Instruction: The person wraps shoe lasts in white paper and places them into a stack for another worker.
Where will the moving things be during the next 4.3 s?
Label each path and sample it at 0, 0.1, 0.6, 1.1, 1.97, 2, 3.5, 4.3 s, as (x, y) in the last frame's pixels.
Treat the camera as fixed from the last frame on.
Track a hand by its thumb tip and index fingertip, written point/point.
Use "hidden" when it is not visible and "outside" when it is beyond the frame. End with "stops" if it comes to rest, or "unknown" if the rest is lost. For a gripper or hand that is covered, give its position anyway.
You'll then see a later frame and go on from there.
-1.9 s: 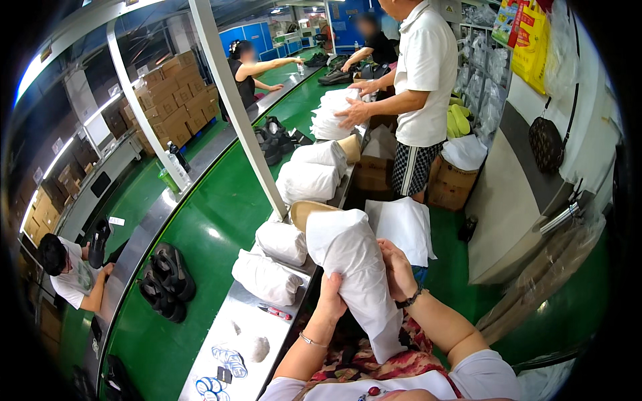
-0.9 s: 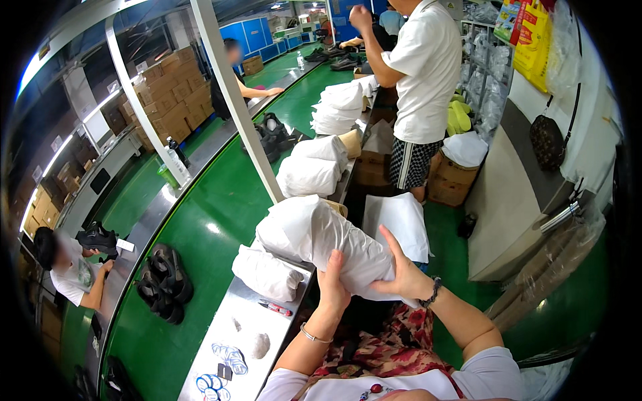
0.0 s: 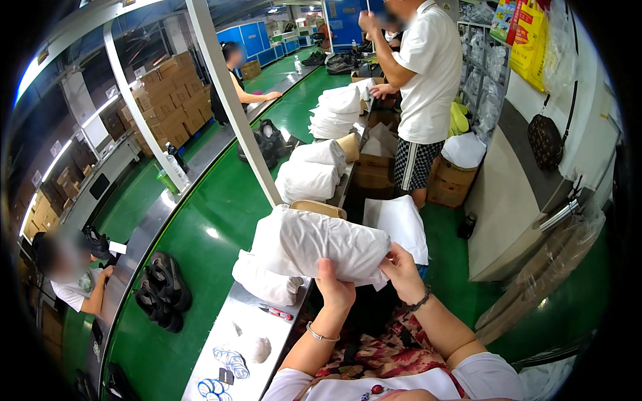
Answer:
shoe last wrapped in white paper: (326, 244) (329, 244) (332, 246) (309, 263) (329, 242) (335, 240) (270, 275) (267, 275)
left hand: (322, 261)/(328, 238) (325, 261)/(330, 239) (316, 258)/(356, 231) (297, 280)/(329, 251) (313, 262)/(283, 253) (312, 260)/(281, 250) (242, 245)/(251, 255) (327, 209)/(320, 210)
right hand: (377, 258)/(375, 253) (377, 260)/(371, 253) (374, 272)/(371, 249) (369, 281)/(350, 274) (356, 276)/(375, 243) (362, 276)/(380, 243) (281, 300)/(296, 271) (330, 211)/(327, 207)

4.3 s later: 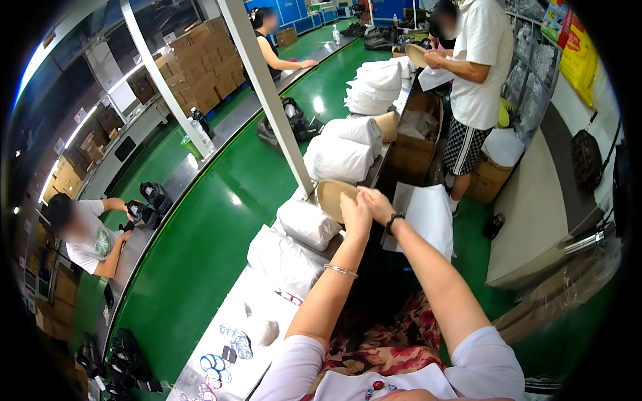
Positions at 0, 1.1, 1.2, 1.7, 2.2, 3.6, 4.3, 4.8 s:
stack of tan shoe lasts: (336, 198) (324, 193) (323, 193) (330, 196) (336, 206) stops
tan shoe last: hidden hidden hidden (339, 209) (383, 275) (385, 259) (383, 241) (412, 234)
white wrapping paper sheet: (423, 216) (423, 216) (423, 216) (423, 216) (423, 216) (395, 266) (393, 278) (421, 242)
left hand: (356, 194)/(349, 193) (343, 196)/(344, 202) (340, 196)/(341, 200) (322, 218)/(327, 211) (369, 279)/(374, 281) (381, 258)/(390, 251) (381, 267)/(388, 256) (385, 240)/(384, 218)
right hand: (359, 195)/(356, 190) (353, 193)/(354, 190) (353, 190)/(354, 188) (345, 205)/(345, 192) (413, 232)/(418, 219) (392, 246)/(405, 214) (385, 271)/(400, 215) (410, 238)/(397, 211)

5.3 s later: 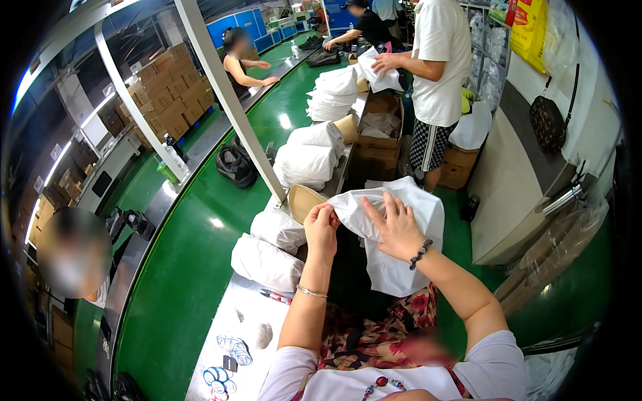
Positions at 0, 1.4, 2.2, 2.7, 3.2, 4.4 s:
tan shoe last: (381, 221) (358, 249) (364, 241) (364, 241) (356, 237) (342, 220)
white wrapping paper sheet: (391, 231) (363, 258) (372, 252) (372, 252) (362, 247) (351, 231)
left hand: (329, 208)/(332, 206) (328, 252)/(358, 226) (338, 240)/(347, 222) (335, 237)/(340, 219) (322, 240)/(344, 221) (328, 213)/(344, 212)
right hand: (383, 232)/(365, 199) (380, 214)/(368, 222) (386, 206)/(369, 216) (385, 207)/(368, 215) (373, 208)/(357, 212) (400, 251)/(382, 241)

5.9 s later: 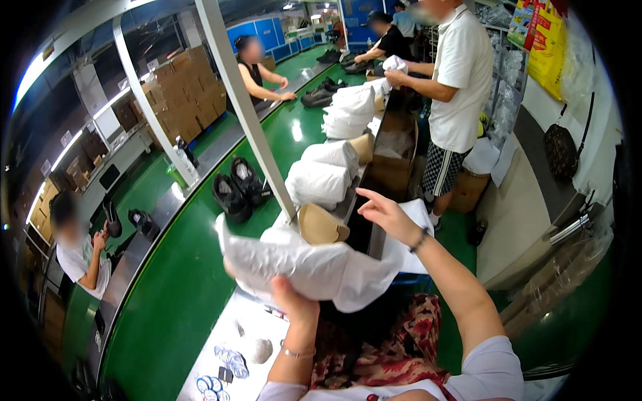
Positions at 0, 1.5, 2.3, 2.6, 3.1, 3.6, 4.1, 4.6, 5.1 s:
tan shoe last: (286, 266) (283, 276) (307, 255) (303, 250) (307, 252) (313, 250) stops
white wrapping paper sheet: (306, 269) (299, 281) (307, 255) (303, 250) (308, 252) (313, 250) stops
left hand: (272, 279)/(283, 251) (260, 286)/(272, 259) (278, 260)/(298, 236) (274, 259)/(298, 233) (274, 260)/(303, 235) (279, 260)/(313, 232) (280, 261)/(318, 229) (291, 262)/(315, 233) (288, 262)/(316, 232)
right hand: (363, 225)/(355, 198) (347, 187)/(345, 176) (341, 271)/(352, 225) (343, 270)/(353, 249) (346, 261)/(343, 257) (351, 259)/(338, 241) (356, 253)/(340, 239) (356, 249)/(347, 254) (355, 252)/(344, 262)

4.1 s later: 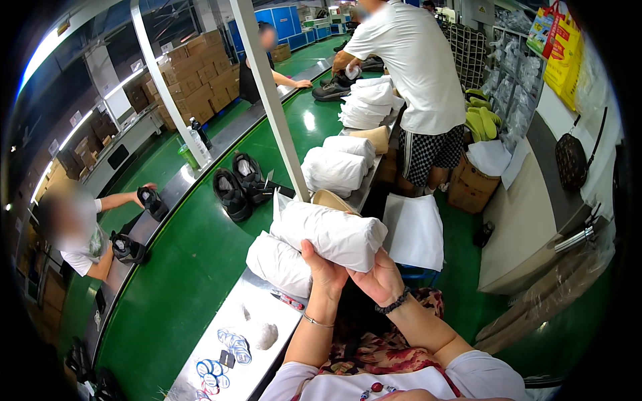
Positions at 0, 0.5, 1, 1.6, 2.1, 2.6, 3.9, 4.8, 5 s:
tan shoe last: (331, 233) (333, 235) (333, 236) (338, 236) (325, 235) (377, 221) (299, 229) hidden hidden
white wrapping paper sheet: (331, 233) (333, 235) (333, 236) (338, 236) (325, 235) (377, 221) (299, 229) stops
left hand: (298, 243)/(337, 214) (310, 245)/(333, 218) (306, 244)/(334, 217) (317, 244)/(341, 219) (305, 249)/(330, 220) (353, 242)/(325, 223) (284, 202)/(281, 214) (267, 270)/(253, 271) (276, 266)/(257, 266)
right hand: (374, 240)/(358, 225) (374, 236)/(365, 240) (373, 239)/(361, 248) (386, 239)/(370, 224) (379, 264)/(374, 246) (388, 259)/(414, 226) (303, 251)/(318, 219) (347, 245)/(356, 219) (358, 242)/(369, 220)

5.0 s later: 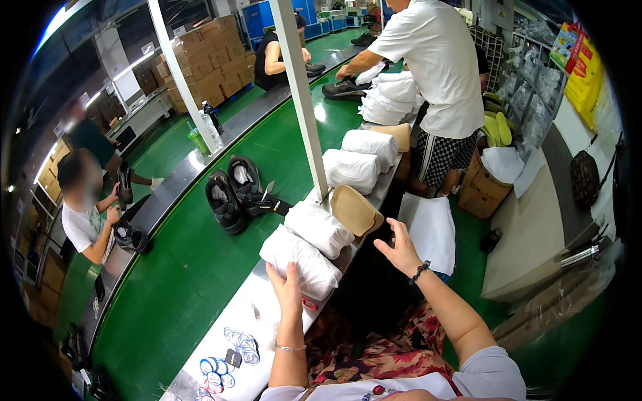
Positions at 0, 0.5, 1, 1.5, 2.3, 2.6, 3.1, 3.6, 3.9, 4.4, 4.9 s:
right hand: (377, 242)/(389, 220) (370, 186)/(391, 168) (366, 169)/(378, 164) (375, 163)/(385, 158) (371, 159)/(385, 155) (373, 161)/(388, 159) (366, 167)/(384, 158) (364, 171)/(385, 161) (365, 173)/(386, 163) (374, 176)/(392, 169) (376, 181)/(392, 173)

